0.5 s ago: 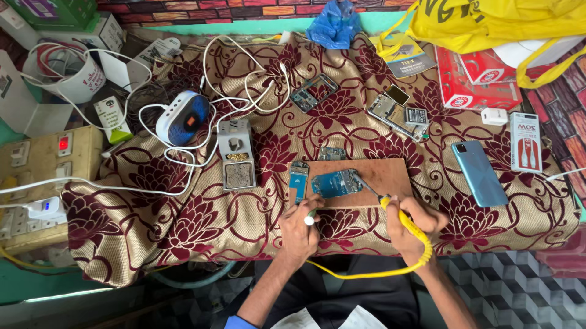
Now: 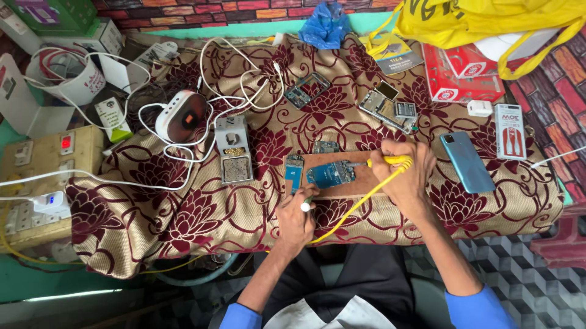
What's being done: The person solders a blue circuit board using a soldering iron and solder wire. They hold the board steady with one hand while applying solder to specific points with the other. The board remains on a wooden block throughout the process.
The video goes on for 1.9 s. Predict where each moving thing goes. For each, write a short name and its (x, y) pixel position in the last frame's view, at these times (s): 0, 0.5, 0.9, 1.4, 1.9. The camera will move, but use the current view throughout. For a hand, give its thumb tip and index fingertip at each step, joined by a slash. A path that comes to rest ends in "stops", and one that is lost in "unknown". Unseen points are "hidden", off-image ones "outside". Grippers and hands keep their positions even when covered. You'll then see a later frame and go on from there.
yellow soldering iron: (377, 163) (390, 175) (392, 181) (389, 180) (376, 173)
green screwdriver with white cap: (307, 204) (308, 202) (307, 196) (280, 205) (291, 194)
left hand: (305, 205)/(312, 193) (305, 198)/(312, 191) (298, 199)/(311, 180) (258, 206)/(277, 185) (347, 189)/(354, 162)
right hand: (377, 152)/(388, 159) (387, 165)/(397, 173) (394, 171)/(405, 186) (388, 170)/(400, 182) (365, 170)/(383, 163)

